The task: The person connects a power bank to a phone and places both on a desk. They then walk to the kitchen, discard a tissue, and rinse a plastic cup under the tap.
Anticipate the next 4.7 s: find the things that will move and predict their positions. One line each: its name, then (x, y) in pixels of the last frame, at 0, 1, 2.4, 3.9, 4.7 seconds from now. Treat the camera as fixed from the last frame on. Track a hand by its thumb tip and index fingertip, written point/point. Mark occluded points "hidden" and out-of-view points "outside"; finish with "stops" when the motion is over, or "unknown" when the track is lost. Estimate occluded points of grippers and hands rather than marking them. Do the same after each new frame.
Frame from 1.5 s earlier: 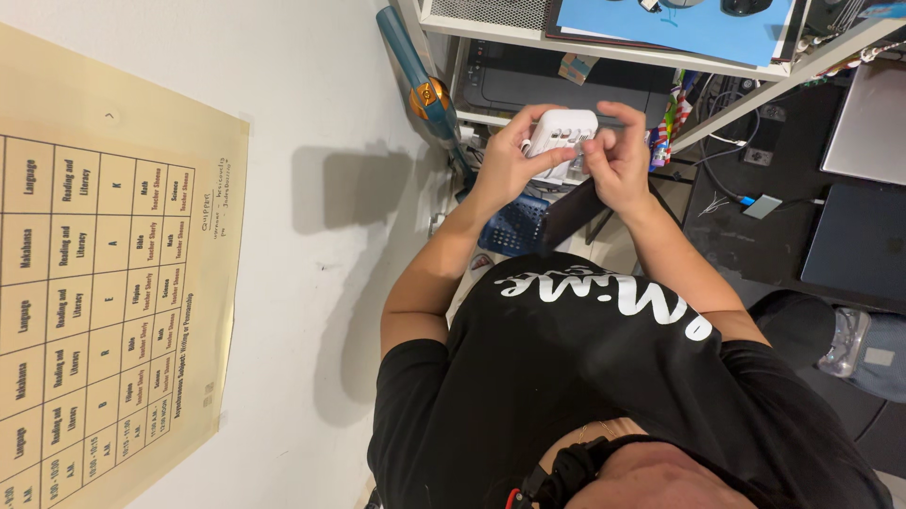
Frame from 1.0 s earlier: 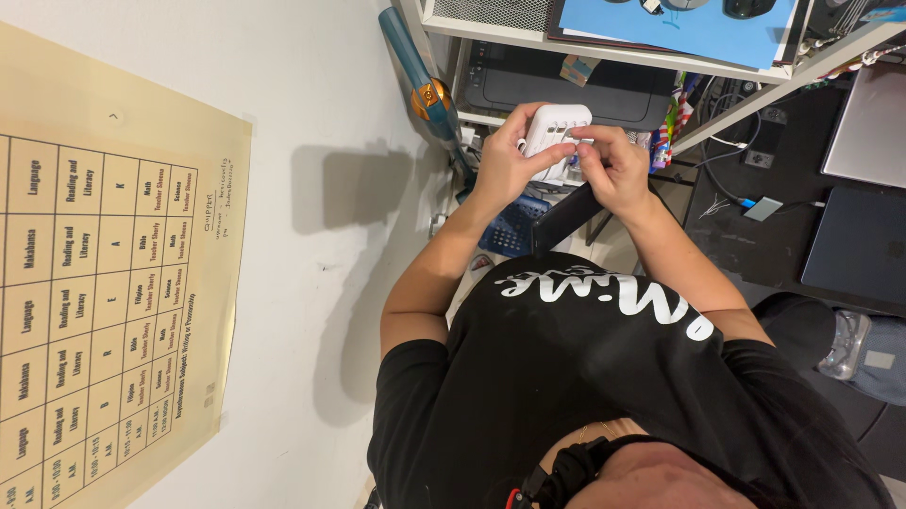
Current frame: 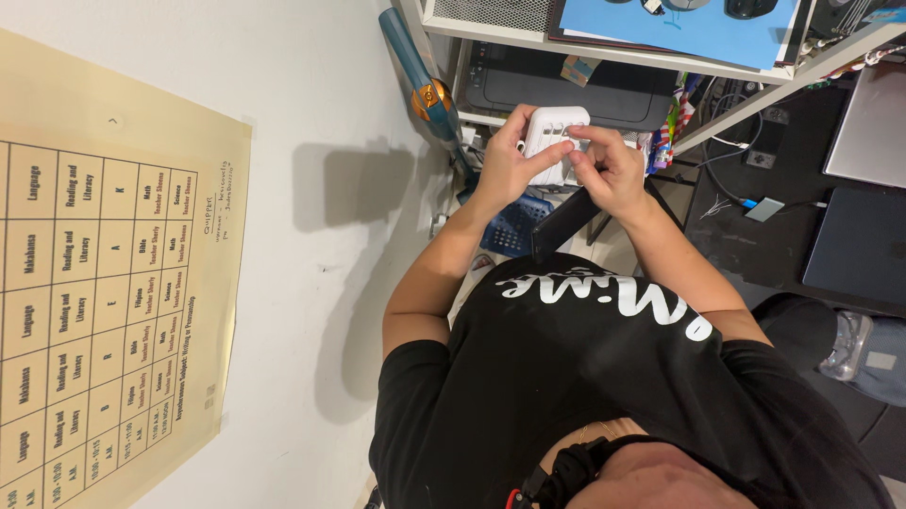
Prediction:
white power bank: (552, 141) (539, 137) outside outside outside
black smartphone: (565, 221) (565, 226) (647, 173) (580, 235) (691, 267)
left hand: (567, 147)/(554, 121) (548, 124)/(535, 115) (490, 24)/outside (580, 242)/(592, 213) (657, 234)/(662, 229)
right hand: (573, 153)/(577, 129) (546, 171)/(553, 145) (644, 112)/(611, 134) (600, 228)/(578, 226) (717, 269)/(698, 260)

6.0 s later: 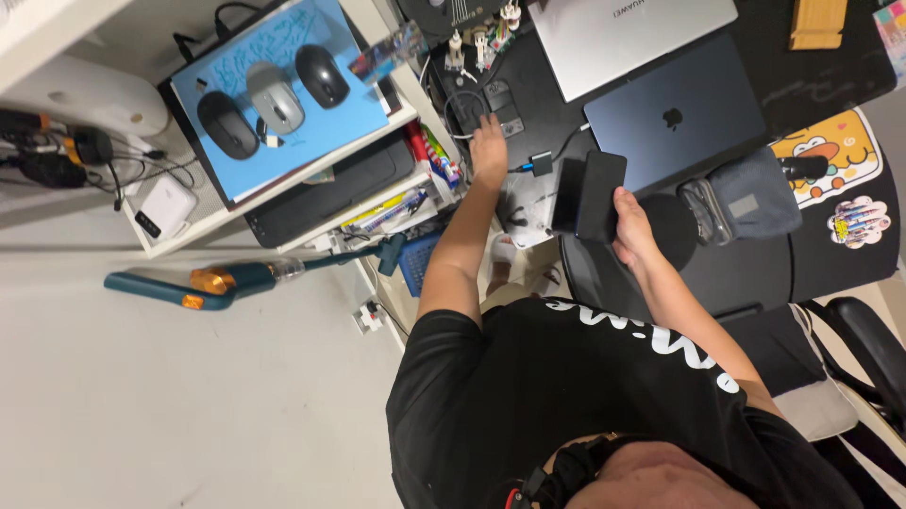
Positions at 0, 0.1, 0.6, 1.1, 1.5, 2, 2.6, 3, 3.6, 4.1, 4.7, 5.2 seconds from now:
black smartphone: (600, 197) (596, 192) (587, 179) (582, 171) (574, 161) (574, 85) (525, 98) (531, 83) (535, 80) (548, 83) (549, 161) (529, 204)
white charging cable: (463, 137) (463, 137) (461, 132) (465, 131) (464, 131) (450, 105) (450, 106) (449, 105) (448, 106) (451, 119) stops
left hand: (495, 137)/(490, 110) (490, 133)/(483, 110) (497, 134)/(498, 130) (505, 134)/(499, 131) (501, 134)/(502, 130) (496, 111)/(500, 101) (496, 112)/(500, 102) (498, 111)/(502, 104) (498, 110)/(502, 102) (498, 127)/(499, 120) (485, 136)/(486, 133) (486, 137)/(487, 138)
right hand: (620, 189)/(604, 189) (615, 183)/(598, 185) (607, 169)/(592, 175) (601, 161)/(585, 167) (593, 151)/(575, 152) (581, 90)/(570, 91) (537, 92)/(526, 94) (543, 91)/(533, 89) (548, 86)/(536, 86) (564, 87)/(553, 87) (555, 140)/(550, 142) (530, 228)/(544, 193)

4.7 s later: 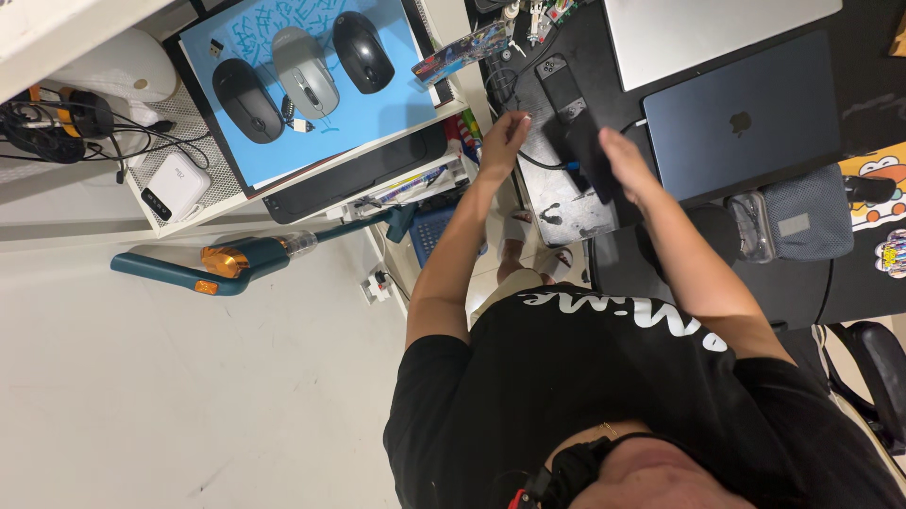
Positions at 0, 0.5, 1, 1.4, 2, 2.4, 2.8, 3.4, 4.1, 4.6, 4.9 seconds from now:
black smartphone: (592, 156) (565, 201) (565, 196) (565, 194) (530, 134) (524, 122) (529, 122) (531, 154) (337, 223) (244, 245) (240, 221)
white charging cable: (494, 115) (495, 114) (497, 115) (499, 120) (504, 117) (512, 126) (523, 128) (527, 116) stops
left hand: (528, 123)/(528, 119) (529, 124)/(528, 124) (529, 129)/(530, 125) (525, 135)/(526, 131) (531, 138)/(533, 131) (532, 134)/(533, 126) (540, 131)/(539, 116) (532, 169)/(521, 149) (356, 256)/(332, 237) (251, 268)/(243, 248) (244, 247)/(237, 229)
right hand: (604, 134)/(595, 134) (563, 229)/(581, 190) (570, 225)/(581, 180) (566, 222)/(585, 178) (540, 150)/(535, 132) (525, 139)/(525, 121) (533, 135)/(534, 131) (544, 117)/(543, 119) stops

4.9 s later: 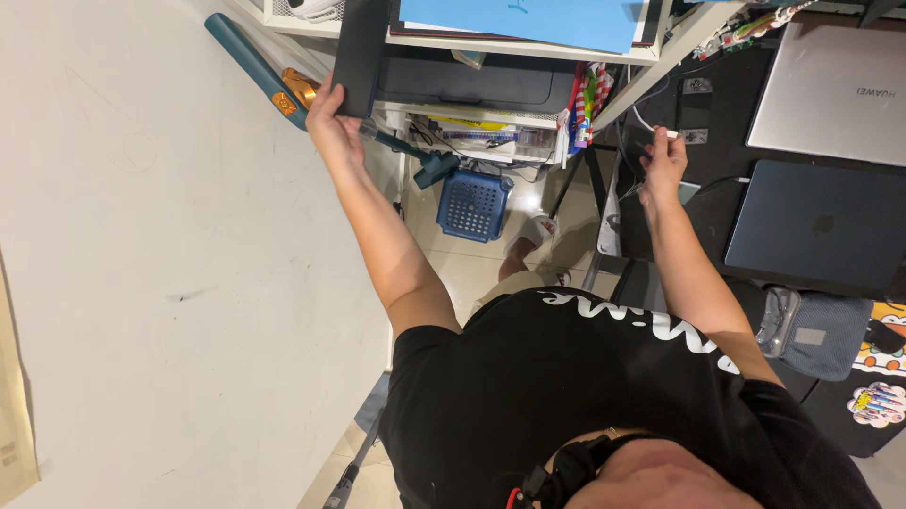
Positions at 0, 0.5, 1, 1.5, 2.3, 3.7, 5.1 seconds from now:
white power bank: (311, 7) (311, 7) (311, 7) (311, 7) (311, 7) (553, 177) (701, 74)
black smartphone: (361, 54) (355, 25) (370, 28) outside outside stops
white charging cable: (646, 123) (645, 125) (643, 124) (642, 125) (639, 126) (640, 126) (669, 116)
left hand: (336, 87)/(335, 67) (328, 41)/(318, 25) (348, 62)/(335, 45) (381, 5)/outside (362, 4)/outside (543, 209)/(548, 168) (697, 69)/(688, 83)
right hand: (661, 129)/(655, 132) (662, 128)/(656, 131) (659, 127)/(654, 131) (657, 129)/(653, 132) (652, 127)/(647, 132) (655, 135)/(650, 133) (676, 124)/(666, 116)

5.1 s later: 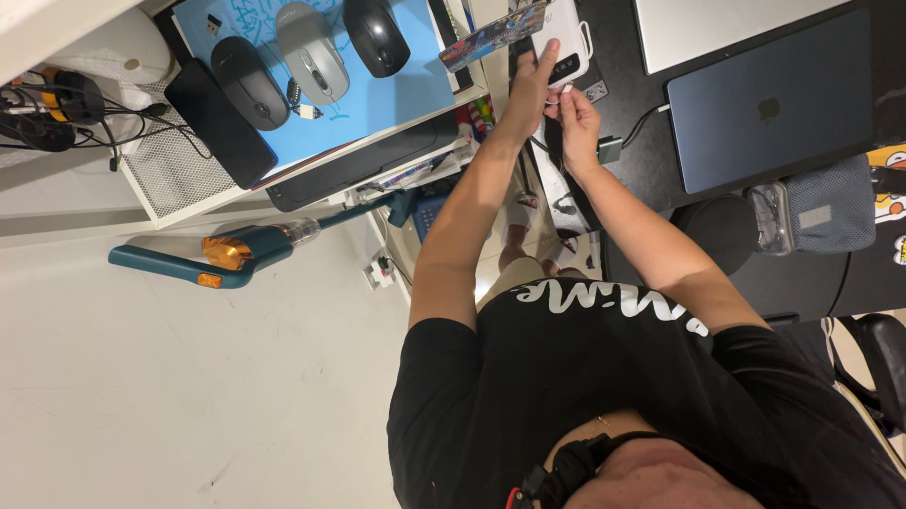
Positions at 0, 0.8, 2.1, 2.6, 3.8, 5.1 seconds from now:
white power bank: (561, 41) (557, 39) (562, 50) (563, 55) (577, 83) (580, 86)
white charging cable: (555, 91) (553, 88) hidden (537, 94) hidden (535, 123)
gray and black handheld game console: (592, 83) (592, 83) (593, 87) (604, 82) (707, 123) (547, 247)
left hand: (552, 42)/(556, 52) (557, 42)/(552, 46) (558, 56)/(541, 46) (558, 61)/(541, 50) (573, 86)/(560, 59) (554, 276)/(555, 259)
right hand: (565, 95)/(552, 91) (560, 92)/(550, 87) (569, 110)/(592, 87) (587, 109)/(626, 78) (673, 155)/(717, 125) (563, 249)/(560, 224)

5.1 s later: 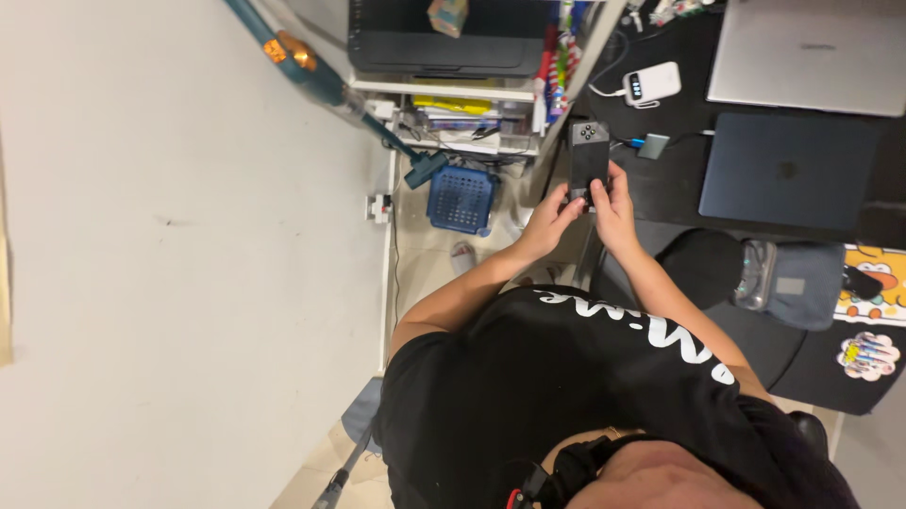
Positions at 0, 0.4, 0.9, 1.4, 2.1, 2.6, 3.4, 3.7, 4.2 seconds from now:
gray and black handheld game console: (589, 164) (462, 122) outside outside outside hidden hidden hidden hidden
left hand: (578, 201)/(583, 191) (451, 158)/(456, 145) (325, 1)/outside outside (362, 78)/(376, 82) (374, 230)/(390, 234) (368, 369)/(365, 359) (356, 431)/(354, 419) outside/(366, 502)
right hand: (596, 183)/(601, 163) (526, 156)/(525, 139) (501, 164)/(500, 151) (513, 177)/(510, 167) (499, 184)/(496, 177) (419, 204)/(415, 203) (362, 330)/(360, 330) (343, 410)/(343, 410) (354, 489)/(356, 488)

